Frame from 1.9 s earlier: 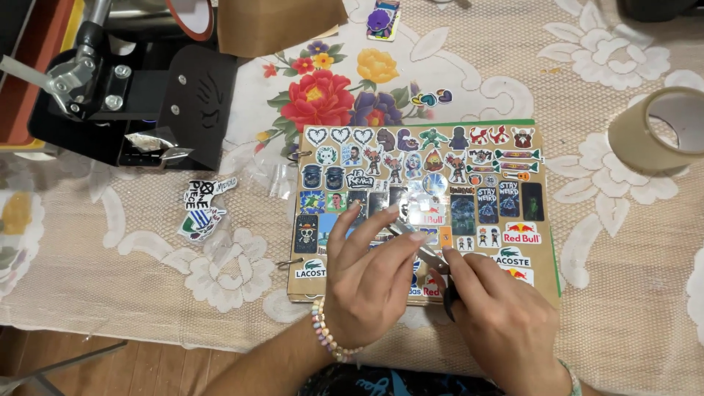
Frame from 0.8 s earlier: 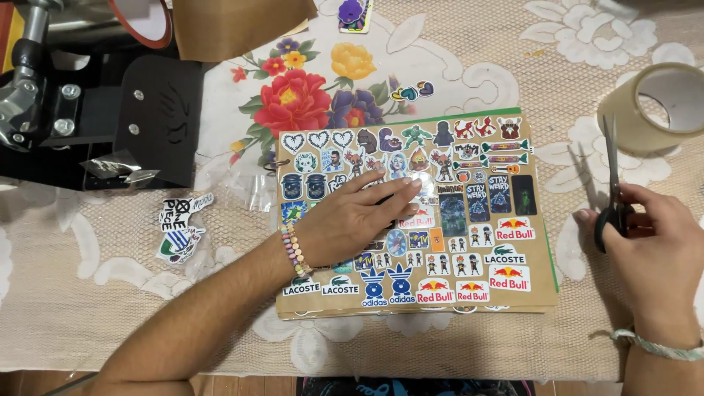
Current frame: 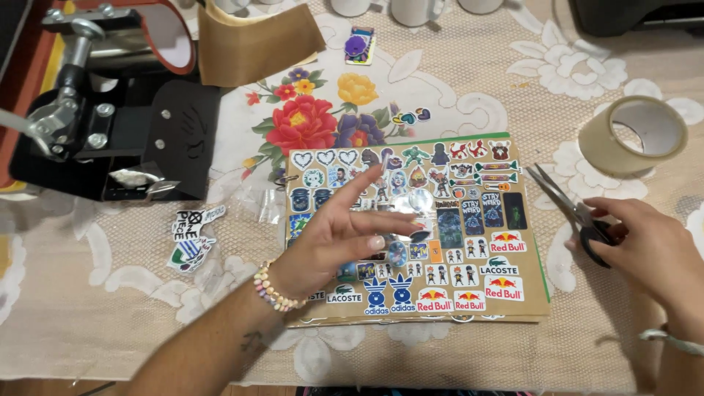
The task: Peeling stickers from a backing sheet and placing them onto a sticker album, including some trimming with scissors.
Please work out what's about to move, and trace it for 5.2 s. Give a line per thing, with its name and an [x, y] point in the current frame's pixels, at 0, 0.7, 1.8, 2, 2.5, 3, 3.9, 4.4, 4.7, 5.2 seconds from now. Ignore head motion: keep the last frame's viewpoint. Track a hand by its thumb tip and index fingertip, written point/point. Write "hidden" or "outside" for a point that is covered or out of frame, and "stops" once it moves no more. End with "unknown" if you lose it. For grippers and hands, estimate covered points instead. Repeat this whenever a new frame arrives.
black-handled scissors: [576, 215] [580, 213] [580, 213] [580, 213] [580, 213] [580, 213] [587, 228] [489, 307] [475, 300] [477, 292]
blue heart sticker: hidden hidden [540, 258] [533, 258] [527, 257] stops
left hand: [386, 248]/[386, 169] [403, 297]/[376, 227] [404, 300]/[357, 209] [403, 293]/[357, 205] [403, 291]/[356, 204] [403, 293]/[396, 224] [418, 273]/[425, 267] [452, 274]/[461, 265] [441, 265]/[449, 260] [439, 254]/[452, 252]
right hand: [584, 244]/[588, 206] [441, 279]/[430, 263] [557, 264]/[556, 260] [550, 260]/[545, 260] [539, 258]/[539, 261] [531, 258]/[551, 252] [600, 255]/[604, 225] [459, 355]/[474, 321] [449, 335]/[456, 310] [451, 318]/[474, 318]

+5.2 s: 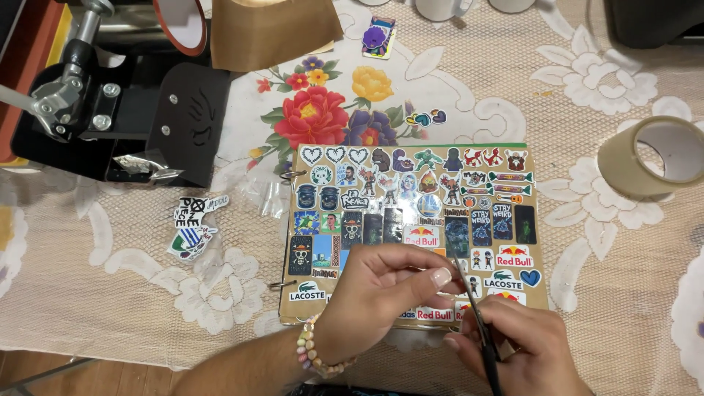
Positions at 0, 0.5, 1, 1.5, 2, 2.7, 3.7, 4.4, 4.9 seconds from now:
black-handled scissors: [480, 321] [463, 281] [549, 259] [591, 236] stops
purple heart sticker: [438, 116] [438, 116] [438, 116] [438, 116] [440, 116] [465, 107] [425, 301] [423, 297] [419, 300]
left hand: [443, 275]/[455, 273] [433, 252]/[436, 235] [399, 241]/[392, 222] [314, 207]/[294, 176] [318, 215]/[303, 186] [335, 225]/[310, 187] [383, 335]/[377, 335] [396, 309]/[374, 298] [403, 292]/[352, 284]
right hand: [448, 336]/[471, 338] [483, 292]/[476, 267] [549, 288]/[554, 243] [537, 200]/[535, 181] [437, 124]/[442, 115] [460, 112]/[461, 111] [462, 333]/[434, 312] [444, 319]/[433, 305] [438, 318]/[438, 314]

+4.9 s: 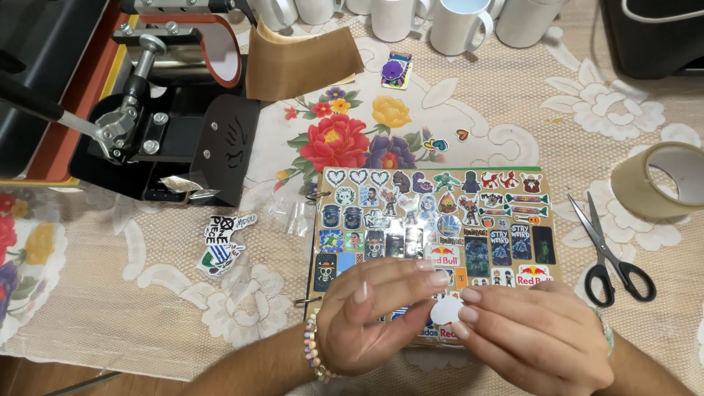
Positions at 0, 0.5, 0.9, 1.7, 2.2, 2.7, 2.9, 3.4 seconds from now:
purple heart sticker: [445, 311] [453, 319] [458, 311] [469, 302] [583, 344] [568, 323] [567, 320] [569, 317]
left hand: [431, 302]/[392, 289] [392, 354]/[405, 352] [404, 338]/[403, 335] [442, 309]/[402, 296] [498, 365]/[524, 300] [530, 384]/[566, 307] [532, 382]/[563, 306] [525, 377]/[564, 310]
right hand: [464, 328]/[464, 323] [476, 343]/[460, 325] [468, 341]/[456, 339] [498, 331]/[479, 312] [595, 347]/[601, 315] [566, 319]/[568, 292] stops

